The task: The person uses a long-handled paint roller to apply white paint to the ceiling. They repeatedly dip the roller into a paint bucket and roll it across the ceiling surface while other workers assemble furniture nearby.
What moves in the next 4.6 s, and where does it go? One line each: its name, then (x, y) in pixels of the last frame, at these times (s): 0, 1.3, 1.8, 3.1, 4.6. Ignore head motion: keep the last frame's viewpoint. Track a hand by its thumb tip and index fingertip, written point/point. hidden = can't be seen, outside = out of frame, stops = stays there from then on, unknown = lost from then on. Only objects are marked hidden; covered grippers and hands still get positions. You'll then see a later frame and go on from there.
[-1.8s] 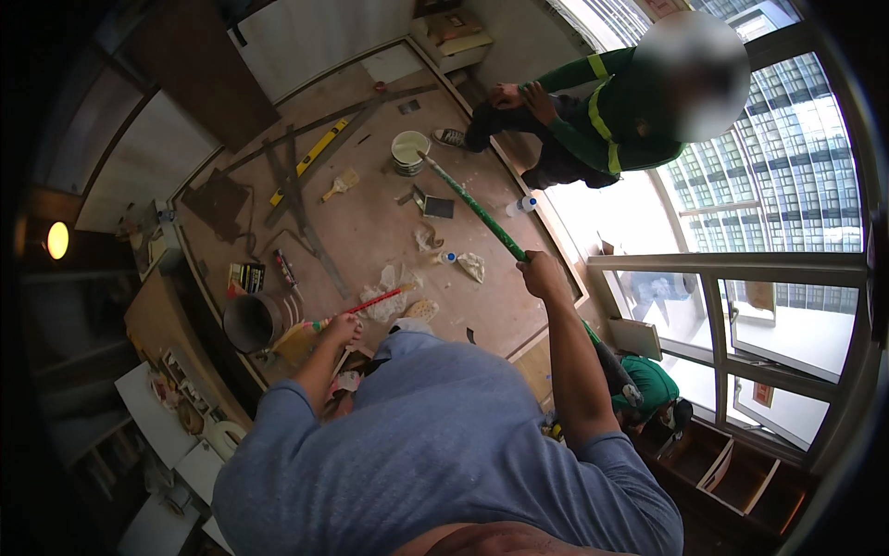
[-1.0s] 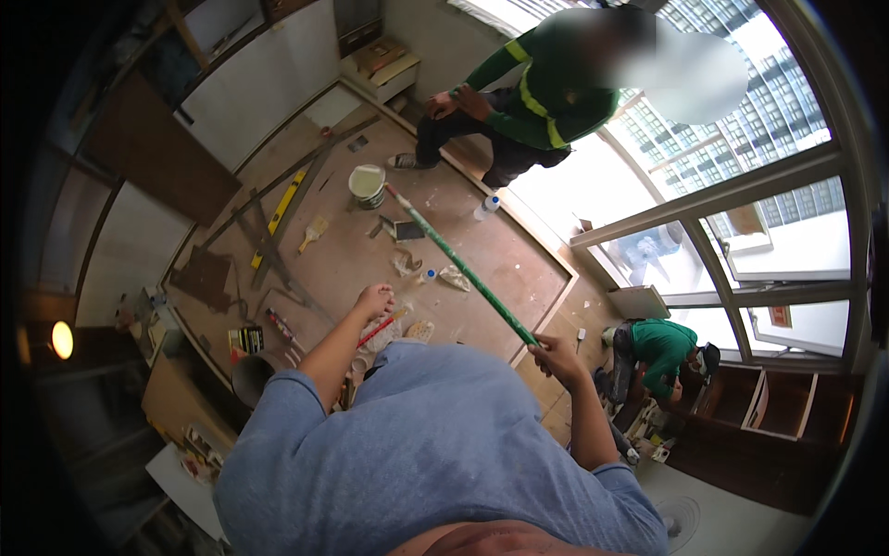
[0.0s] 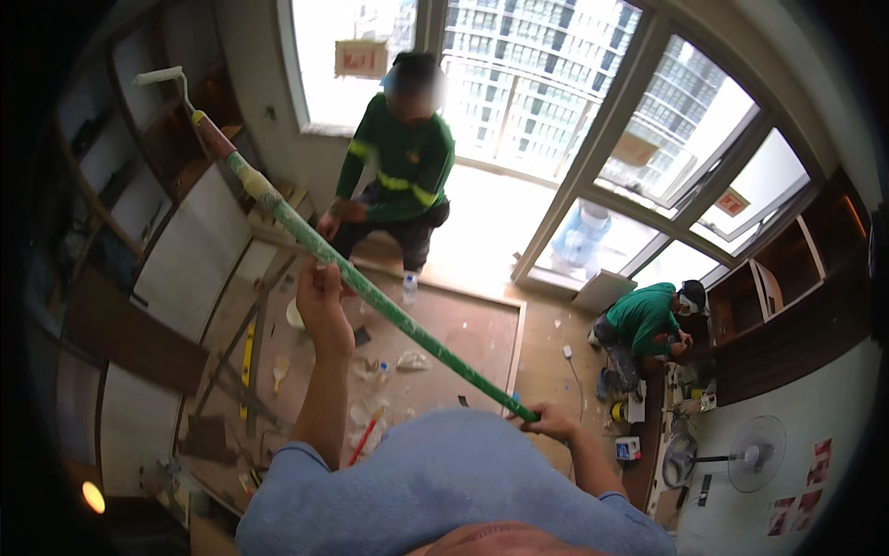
paint roller with long green pole: (372, 296) (787, 287) (842, 247) (839, 253) (839, 229)
left hand: (329, 268)/(324, 253) (817, 224)/(807, 199) (834, 249)/(836, 202) (845, 199)/(836, 171) (837, 215)/(828, 185)
right hand: (518, 432)/(509, 422) (695, 430)/(711, 412) (788, 355)/(807, 336) (791, 346)/(810, 328) (788, 334)/(809, 313)

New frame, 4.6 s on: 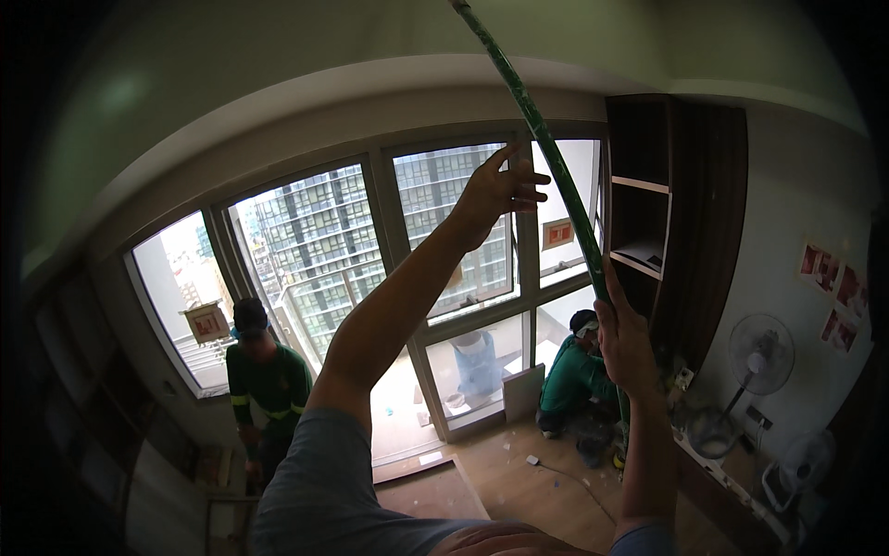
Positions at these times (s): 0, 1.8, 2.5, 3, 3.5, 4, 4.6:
paint roller with long green pole: (556, 164) (517, 284) (538, 219) (509, 112) (509, 135) (501, 251) (495, 280)
left hand: (527, 162)/(519, 148) (488, 195)/(489, 192) (490, 164)/(481, 146) (464, 153)/(459, 134) (471, 150)/(464, 134) (453, 149)/(464, 150) (450, 168)/(457, 167)
right hand: (601, 305)/(607, 262) (571, 502)/(585, 473) (563, 385)/(577, 344) (534, 195)/(544, 147) (534, 236)/(549, 185) (553, 455)/(569, 421) (553, 501)/(566, 472)

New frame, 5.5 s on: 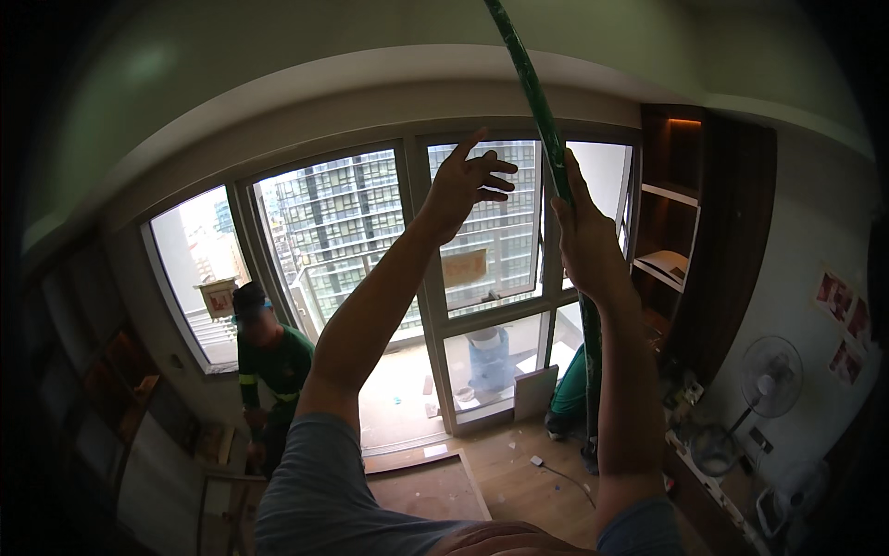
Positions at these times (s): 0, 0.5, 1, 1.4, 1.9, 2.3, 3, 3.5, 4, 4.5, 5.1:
paint roller with long green pole: (542, 114) (538, 172) (526, 275) (552, 269) (590, 222) (608, 121) (614, 212) (592, 287) (596, 263) (626, 172) (645, 125)
left hand: (493, 153)/(488, 136) (499, 146)/(495, 134) (499, 170)/(502, 173) (533, 171)/(534, 172) (569, 170)/(551, 146) (550, 169)/(528, 143) (572, 159)/(556, 144) (561, 174)/(563, 178) (564, 157)/(565, 156) (591, 166)/(578, 151) (559, 158)/(547, 143)
right hand: (559, 204)/(573, 156) (563, 296)/(579, 249) (564, 491)/(580, 460) (576, 493)/(593, 464) (602, 358)/(621, 316) (622, 195)/(632, 159) (638, 347)/(651, 310) (617, 481)/(629, 452) (620, 462)/(632, 432) (646, 276)/(654, 241) (658, 178)/(662, 145)

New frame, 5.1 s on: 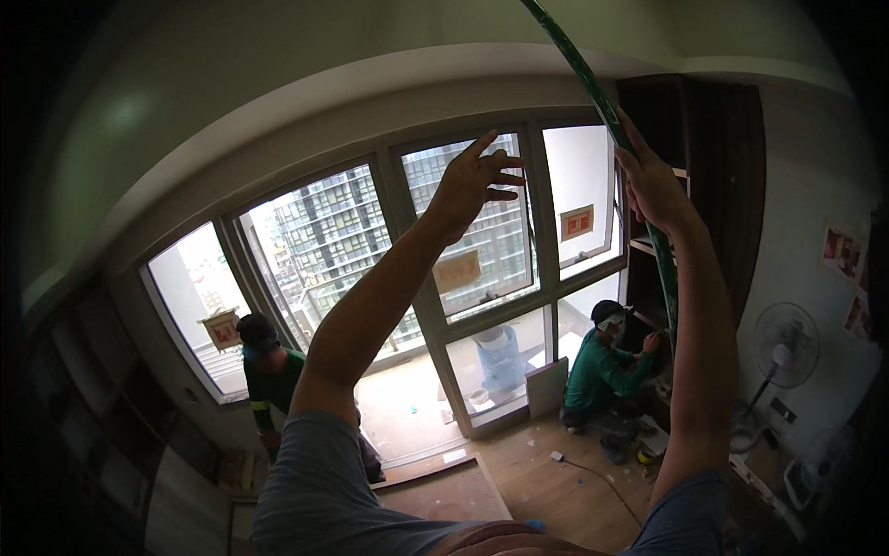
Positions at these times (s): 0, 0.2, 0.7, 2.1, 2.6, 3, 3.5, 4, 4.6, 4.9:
paint roller with long green pole: (597, 97) (606, 110) (614, 223) (344, 475) (331, 522) (342, 543) (325, 549) (326, 553) (318, 551) (317, 551)
left hand: (504, 150)/(497, 137) (517, 146)/(508, 134) (555, 133)/(564, 139) (244, 432)/(265, 411) (224, 495)/(235, 490) (286, 537)/(296, 537) (318, 545)/(328, 544) (329, 552)/(337, 551) (320, 549)/(325, 550) (321, 549)/(323, 549)
right hand: (620, 153)/(622, 116) (636, 181)/(640, 141) (664, 396)/(676, 358) (548, 522)/(543, 494) (544, 519)/(536, 504) (485, 530)/(482, 516) outside/(431, 542) outside/(355, 546) (319, 555)/(327, 544) outside/(323, 544)

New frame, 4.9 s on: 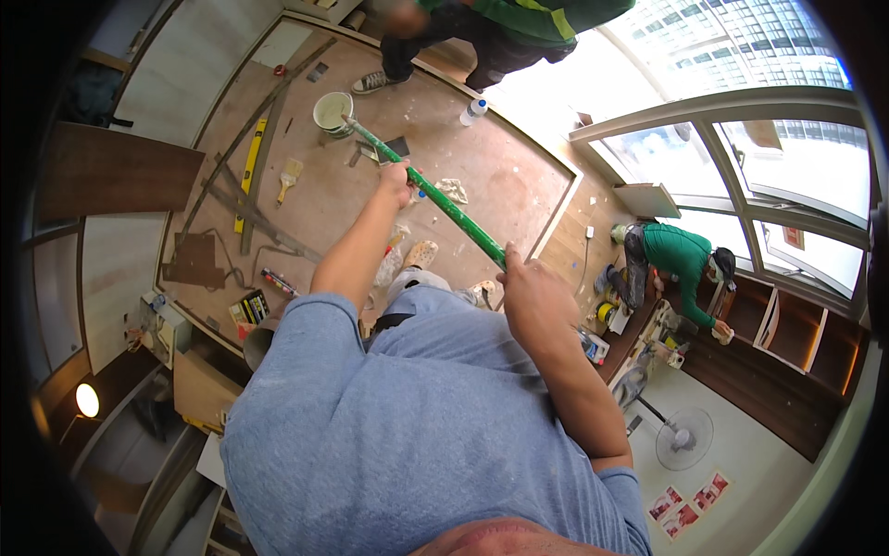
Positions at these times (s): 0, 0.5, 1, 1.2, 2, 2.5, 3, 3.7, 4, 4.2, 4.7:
paint roller with long green pole: (436, 196) (442, 204) (433, 204) (437, 211) (441, 233) (446, 241) stops
left hand: (406, 160)/(408, 162) (409, 167)/(410, 167) (406, 173)/(408, 171) (406, 172)/(409, 171) (411, 192)/(412, 191) stops
right hand: (507, 280)/(517, 253) (520, 299)/(532, 269) (507, 301)/(519, 271) (512, 305)/(524, 275) (518, 339)/(532, 310) (531, 359)/(544, 330) (539, 363)/(552, 336) (541, 363)/(551, 338) (542, 364)/(553, 339) (541, 365)/(550, 340) (550, 372)/(556, 345)

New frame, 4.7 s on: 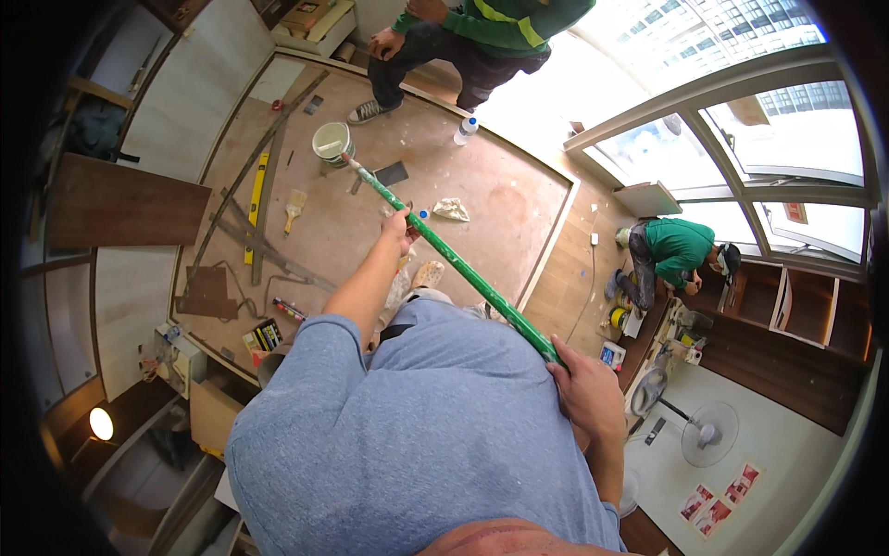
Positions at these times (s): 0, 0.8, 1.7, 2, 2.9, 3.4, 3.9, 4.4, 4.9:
paint roller with long green pole: (447, 253) (457, 244) (595, 260) (676, 239) (810, 397) (812, 391) (820, 371) (818, 376) (845, 404)
left hand: (407, 208)/(410, 212) (397, 189)/(395, 189) (640, 274)/(642, 257) (700, 321)/(707, 309) (850, 397)/(850, 390) (834, 397)/(838, 384) (838, 377)/(839, 366) (839, 378)/(841, 367) (850, 392)/(862, 373)
right hand: (554, 366)/(560, 340) (592, 378)/(594, 367) (567, 315)/(571, 313) (594, 326)/(598, 323) (678, 429)/(679, 418) (719, 418)/(728, 414) (728, 408)/(736, 403) (734, 414)/(744, 410) (794, 426)/(803, 425)

